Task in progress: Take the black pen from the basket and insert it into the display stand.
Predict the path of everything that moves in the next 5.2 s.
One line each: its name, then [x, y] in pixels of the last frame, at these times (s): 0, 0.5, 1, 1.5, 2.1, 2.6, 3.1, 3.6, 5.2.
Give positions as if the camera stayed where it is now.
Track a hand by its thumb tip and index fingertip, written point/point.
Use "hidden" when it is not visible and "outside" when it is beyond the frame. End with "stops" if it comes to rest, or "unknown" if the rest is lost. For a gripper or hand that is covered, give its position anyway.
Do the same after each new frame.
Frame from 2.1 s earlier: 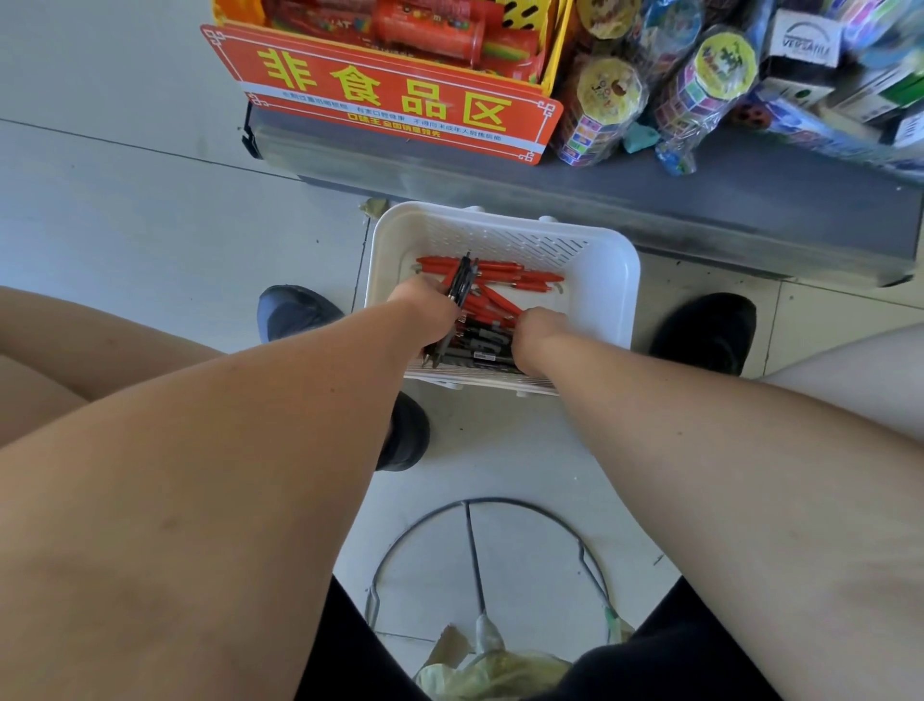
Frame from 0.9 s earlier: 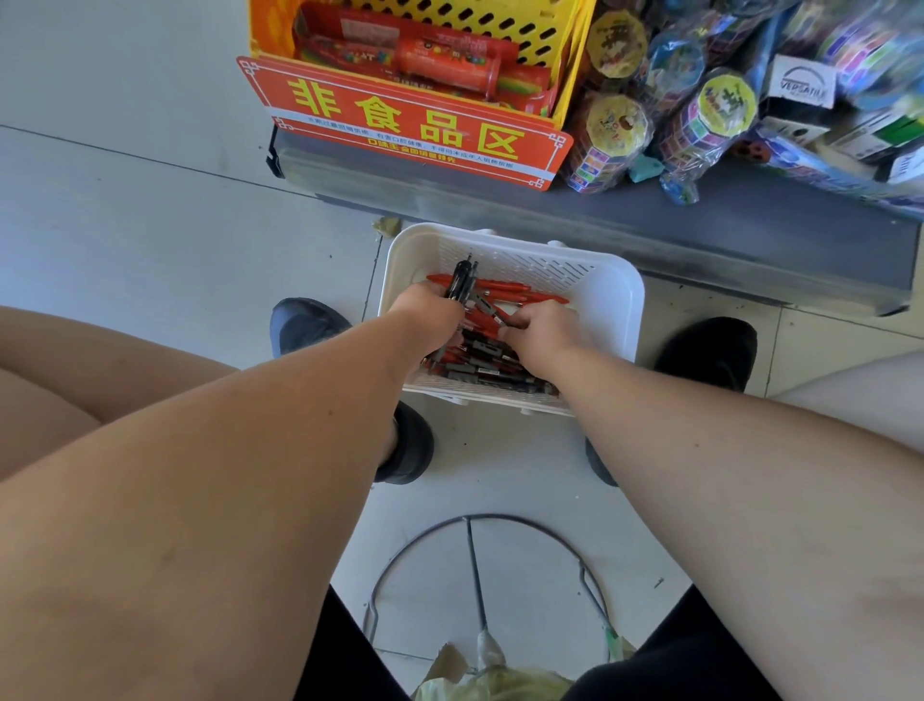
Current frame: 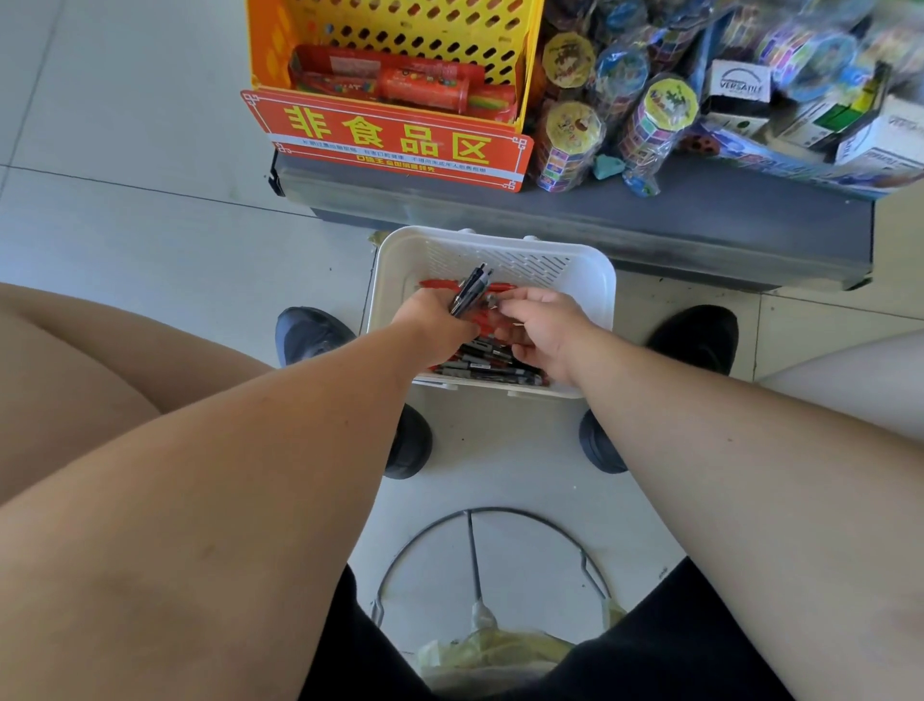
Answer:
black pen: [494, 302] [517, 313] [512, 298] [514, 295] hidden hidden hidden hidden hidden
left hand: [475, 325]/[479, 322] [452, 302]/[458, 303] [463, 308]/[470, 310] [471, 306]/[476, 306] [461, 300]/[463, 309] [462, 308]/[469, 318] [464, 308]/[471, 315] [474, 316]/[470, 319] [478, 309]/[491, 305]
right hand: [498, 308]/[493, 303] [499, 328]/[501, 330] [498, 308]/[496, 314] [489, 304]/[488, 312] [483, 318]/[475, 325] [518, 362]/[506, 351] [518, 347]/[503, 336] [493, 328]/[499, 316] [498, 292]/[498, 281]

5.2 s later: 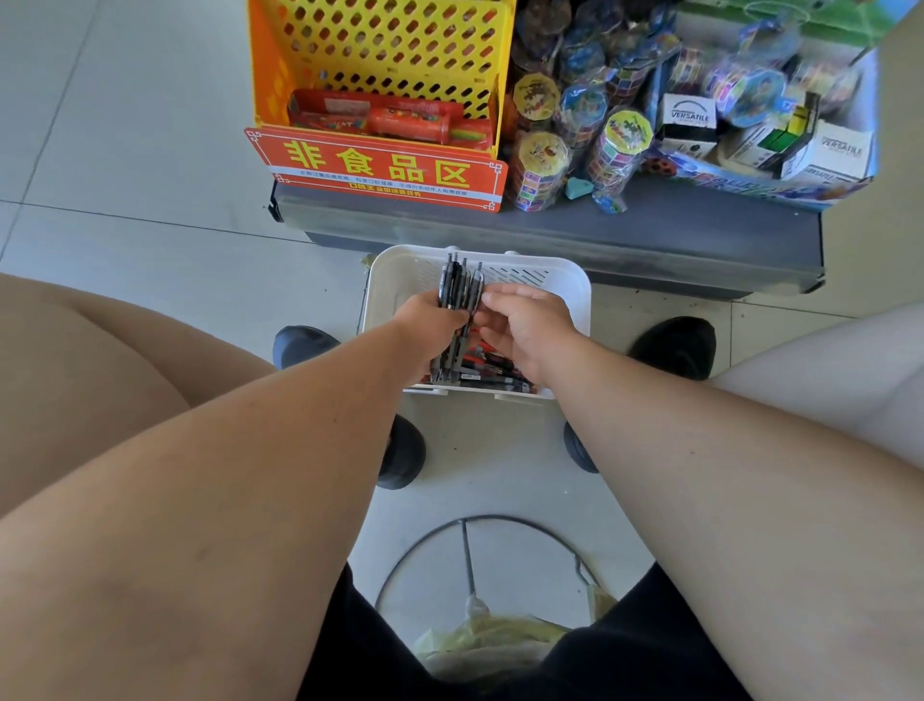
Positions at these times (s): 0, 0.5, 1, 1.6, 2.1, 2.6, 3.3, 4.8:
bundle of black pens: [456, 311] [442, 318] [436, 312] [450, 304] [464, 316] [434, 311] [455, 309] [441, 311]
left hand: [464, 317]/[477, 314] [448, 327]/[445, 326] [436, 328]/[431, 322] [452, 316]/[450, 313] [470, 331]/[472, 330] [443, 328]/[438, 329] [448, 333]/[439, 330] [427, 336]/[427, 333]
right hand: [483, 301]/[482, 291] [493, 365]/[485, 365] [503, 368]/[502, 366] [464, 322]/[465, 312] [475, 313]/[477, 325] [474, 353]/[466, 352] [494, 350]/[486, 343] [494, 362]/[490, 350]

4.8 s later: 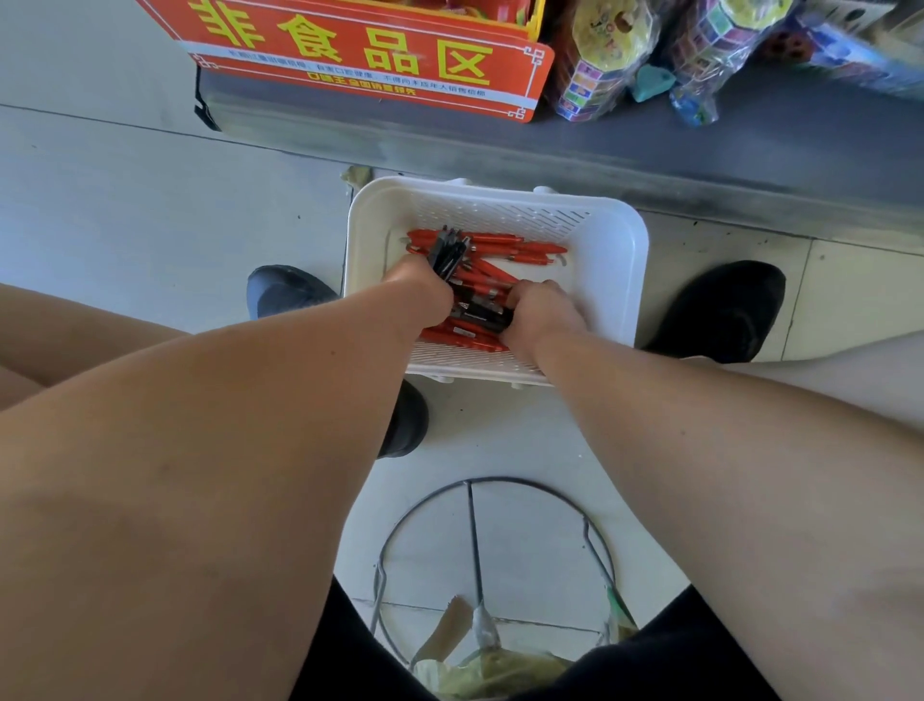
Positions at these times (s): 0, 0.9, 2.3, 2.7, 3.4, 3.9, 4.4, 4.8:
bundle of black pens: [446, 256] [491, 277] [457, 256] [457, 259] [454, 274] [482, 275] [472, 260] [457, 262]
left hand: [428, 288]/[428, 284] [474, 303]/[472, 292] [430, 285]/[428, 279] [438, 290]/[431, 283] [466, 304]/[432, 290] [479, 317]/[471, 301] [475, 299]/[467, 274] [485, 290]/[473, 282]
right hand: [510, 320]/[505, 303] [493, 317]/[493, 312] [545, 318]/[532, 322] [531, 336]/[527, 320] [499, 306]/[498, 299] [499, 307]/[497, 311] [507, 281]/[500, 280] [499, 279]/[478, 273]

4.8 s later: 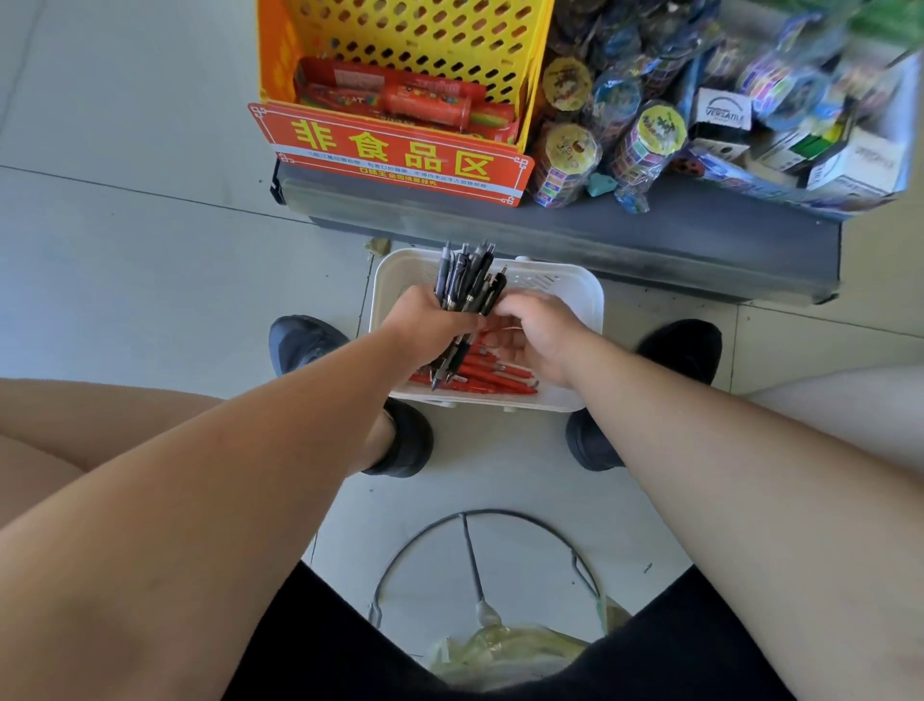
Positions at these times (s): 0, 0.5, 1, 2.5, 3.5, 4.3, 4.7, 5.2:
bundle of black pens: [463, 299] [479, 182] hidden hidden hidden hidden hidden hidden
left hand: [484, 321]/[475, 315] [526, 196]/[534, 182] unknown
right hand: [495, 314]/[479, 310] [529, 176]/[524, 164] unknown

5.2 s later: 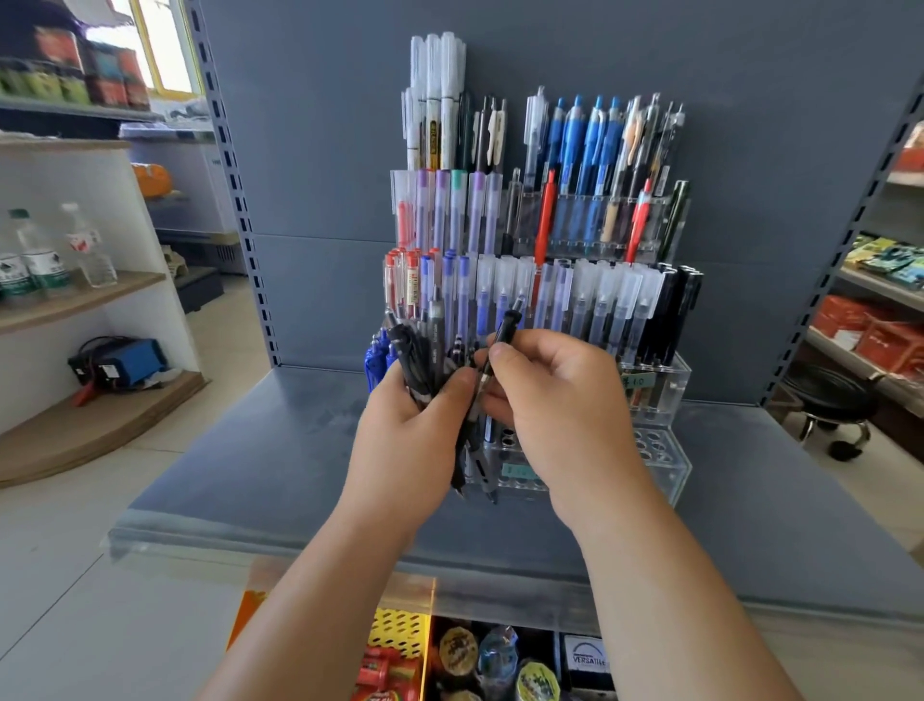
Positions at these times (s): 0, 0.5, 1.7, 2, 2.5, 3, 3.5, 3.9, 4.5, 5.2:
bundle of black pens: [432, 376] [445, 378] [444, 378] [446, 380] [466, 370] [458, 370] [459, 382] [463, 382] [460, 378] [460, 374]
black pen: [495, 358] [520, 358] [515, 379] [512, 385] hidden hidden hidden hidden hidden hidden
black pen: hidden hidden hidden hidden hidden [490, 358] [487, 396] [492, 396] [522, 371] [532, 365]
left hand: [466, 364]/[479, 364] [465, 372]/[465, 374] [472, 375]/[470, 386] [476, 378]/[472, 387] [487, 374]/[477, 389] [481, 396]/[472, 395] [509, 383]/[484, 403] [513, 381]/[485, 412] [499, 368]/[502, 354] [504, 370]/[504, 369]
right hand: [493, 347]/[477, 363] [533, 336]/[507, 337] [518, 371]/[521, 346] [513, 382]/[513, 367] [523, 357]/[521, 344] [466, 365]/[464, 382] [483, 358]/[470, 378] [503, 368]/[469, 381] [529, 342]/[533, 320] [538, 343]/[539, 318]

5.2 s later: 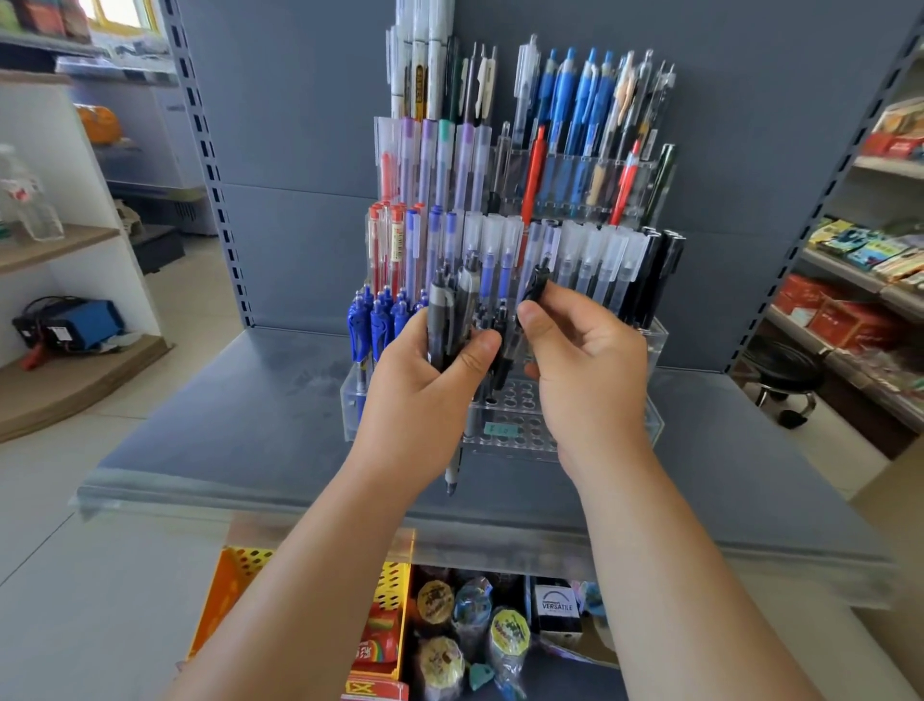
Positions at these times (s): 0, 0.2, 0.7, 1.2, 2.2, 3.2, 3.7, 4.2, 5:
bundle of black pens: [449, 330] [444, 329] [445, 325] [438, 327] [462, 311] [476, 310] [502, 320] [489, 318] [490, 320]
black pen: [520, 324] [514, 328] [501, 344] [503, 357] hidden hidden hidden hidden hidden
gray and black pen: hidden hidden hidden [473, 427] [508, 393] [531, 321] hidden hidden hidden
left hand: [494, 326]/[494, 325] [491, 323]/[492, 326] [491, 323]/[490, 322] [493, 322]/[486, 327] [524, 313]/[515, 323] [520, 301]/[513, 320] [547, 318]/[545, 350] [543, 314]/[535, 339] [530, 343]/[519, 366]
right hand: [527, 302]/[528, 277] [518, 310]/[523, 285] [498, 331]/[501, 325] [493, 363]/[498, 360] [516, 354]/[515, 346] [525, 310]/[539, 297] [532, 354]/[528, 361] [538, 324]/[530, 328] [522, 303]/[497, 330]

